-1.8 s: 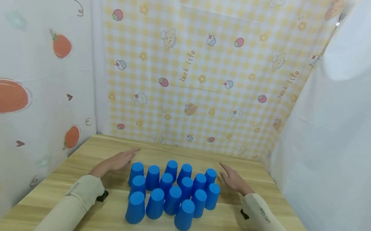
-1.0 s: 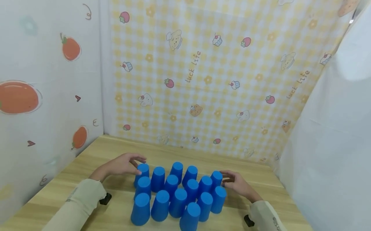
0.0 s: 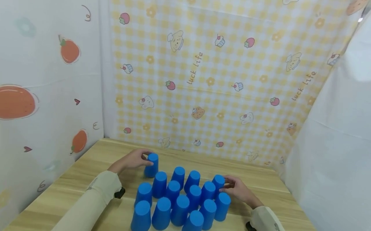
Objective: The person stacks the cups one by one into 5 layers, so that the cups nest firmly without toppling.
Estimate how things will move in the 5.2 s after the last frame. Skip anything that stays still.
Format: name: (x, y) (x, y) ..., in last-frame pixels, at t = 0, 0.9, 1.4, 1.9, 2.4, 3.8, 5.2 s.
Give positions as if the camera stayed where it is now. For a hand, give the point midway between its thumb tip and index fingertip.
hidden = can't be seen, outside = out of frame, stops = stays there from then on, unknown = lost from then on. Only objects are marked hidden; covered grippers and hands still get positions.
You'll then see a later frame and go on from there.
blue plastic cup: (151, 165) (167, 157) (170, 158) stops
blue plastic cup: (218, 183) (218, 179) (215, 172) (208, 164) (202, 162) (189, 162) (184, 162)
blue plastic cup: (159, 184) (159, 184) (159, 184) (159, 184) (159, 184) (155, 176) (156, 176)
left hand: (152, 159) (166, 151) (169, 153) (171, 154) (164, 153) (155, 174) (154, 176)
right hand: (218, 185) (219, 180) (216, 172) (209, 162) (201, 160) (188, 161) (185, 163)

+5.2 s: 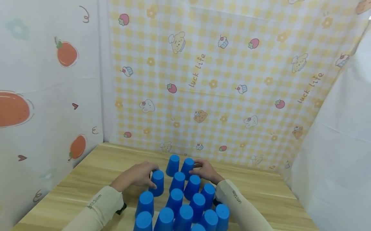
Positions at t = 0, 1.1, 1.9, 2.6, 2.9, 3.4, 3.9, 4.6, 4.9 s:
blue plastic cup: (157, 183) (158, 184) (157, 183) (158, 183) (158, 179) (159, 168) (160, 164) stops
blue plastic cup: (193, 185) (193, 185) (193, 185) (193, 185) (193, 186) (193, 185) (199, 178) (202, 171) (202, 171)
left hand: (155, 183) (154, 186) (154, 186) (153, 186) (155, 182) (157, 168) (156, 164) stops
right hand: (188, 169) (188, 170) (198, 173) (198, 177) (195, 181) (194, 181) (201, 172) (204, 166) (203, 166)

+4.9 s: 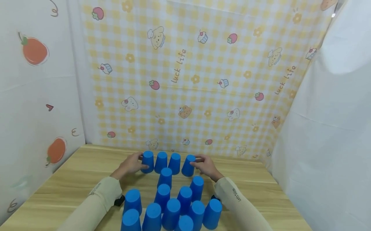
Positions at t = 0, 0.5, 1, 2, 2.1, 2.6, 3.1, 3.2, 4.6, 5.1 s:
blue plastic cup: (133, 199) (133, 199) (133, 199) (133, 199) (133, 199) (133, 199) (136, 197) (137, 195) (143, 189) (143, 188)
blue plastic cup: (197, 187) (197, 187) (197, 187) (197, 187) (197, 187) (197, 187) (196, 187) (196, 187) (201, 168) (201, 167)
left hand: (144, 162) (144, 162) (144, 161) (138, 167) (139, 169) (136, 191) (138, 191) (139, 190) (145, 183) (145, 185)
right hand: (190, 161) (189, 160) (189, 161) (199, 169) (199, 170) (201, 178) (196, 183) (195, 184) (203, 163) (202, 162)

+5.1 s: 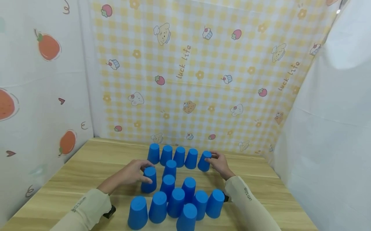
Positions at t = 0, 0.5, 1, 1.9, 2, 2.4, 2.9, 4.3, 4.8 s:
blue plastic cup: (149, 180) (149, 179) (149, 177) (150, 171) (151, 170) (155, 164) (159, 152) (162, 139) (162, 139)
left hand: (151, 176) (150, 177) (149, 177) (148, 171) (149, 170) (151, 161) (156, 148) (157, 139) (156, 141)
right hand: (206, 156) (204, 157) (207, 159) (208, 162) (206, 163) (200, 173) (195, 182) (191, 184) (189, 185)

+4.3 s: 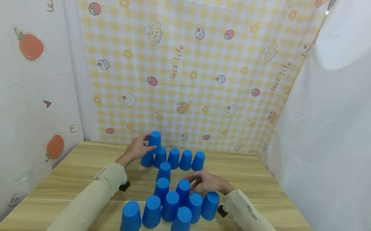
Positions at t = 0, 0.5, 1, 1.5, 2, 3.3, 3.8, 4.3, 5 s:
blue plastic cup: (164, 171) (164, 171) (164, 171) (164, 171) (164, 172) (169, 147) (169, 146) stops
blue plastic cup: (183, 190) (183, 190) (183, 190) (183, 190) (183, 188) (195, 161) (194, 157) (191, 151) (188, 146)
blue plastic cup: (210, 205) (210, 205) (210, 205) (210, 205) (210, 205) (210, 205) (209, 202) (204, 197) (199, 190)
left hand: (150, 141) (149, 143) (145, 152) (160, 166) (163, 171) (167, 144) (167, 142) stops
right hand: (185, 187) (184, 188) (182, 188) (182, 189) (184, 186) (195, 158) (195, 154) (191, 147) (188, 144)

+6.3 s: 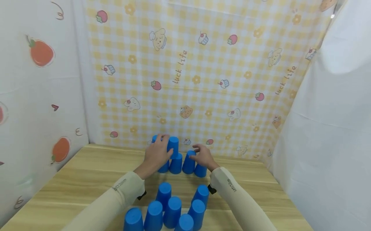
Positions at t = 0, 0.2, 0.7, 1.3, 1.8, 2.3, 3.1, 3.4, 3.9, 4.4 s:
blue plastic cup: (189, 162) (189, 161) (191, 150) (189, 143) (189, 144) (190, 146) (186, 148) stops
left hand: (168, 144) (164, 150) (153, 168) (146, 175) (150, 186) (149, 196) (145, 213) (150, 209) (154, 210) (155, 204)
right hand: (189, 152) (189, 151) (191, 141) (190, 136) (190, 137) (190, 138) (186, 139) (186, 139) (191, 144) (193, 160)

